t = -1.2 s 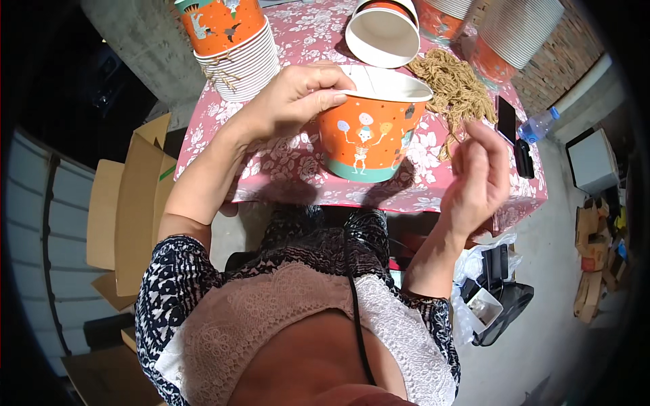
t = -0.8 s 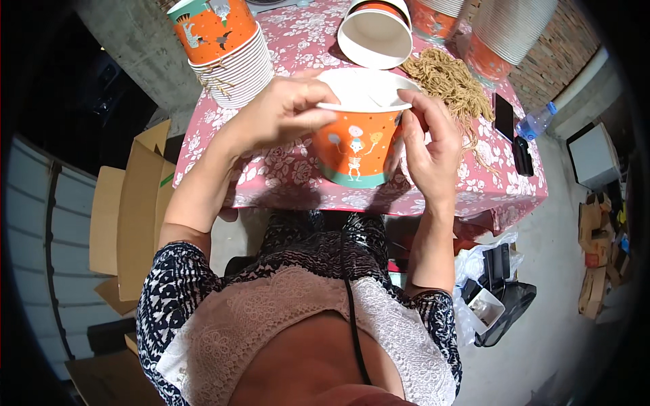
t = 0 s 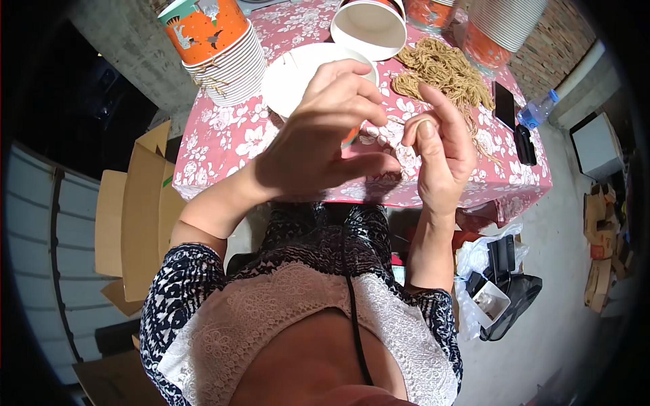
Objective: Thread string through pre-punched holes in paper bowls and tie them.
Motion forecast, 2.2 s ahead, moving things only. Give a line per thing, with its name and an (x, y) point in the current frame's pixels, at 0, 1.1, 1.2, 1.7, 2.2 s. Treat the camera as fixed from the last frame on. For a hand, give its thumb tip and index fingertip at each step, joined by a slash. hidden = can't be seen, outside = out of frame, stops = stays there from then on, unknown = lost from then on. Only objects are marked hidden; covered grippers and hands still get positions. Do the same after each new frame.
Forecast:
orange Halloween paper bowl: (317, 93) (330, 97) stops
short piece of tan string: (414, 117) hidden hidden (371, 112) (367, 113)
left hand: (391, 168)/(384, 117) (343, 97)/(335, 99) (343, 98)/(336, 100) (342, 99)/(336, 98) (340, 103)/(340, 98)
right hand: (424, 125)/(421, 88) (445, 74)/(445, 69) (418, 85)/(420, 80) (382, 123)/(388, 119) (379, 124)/(384, 121)

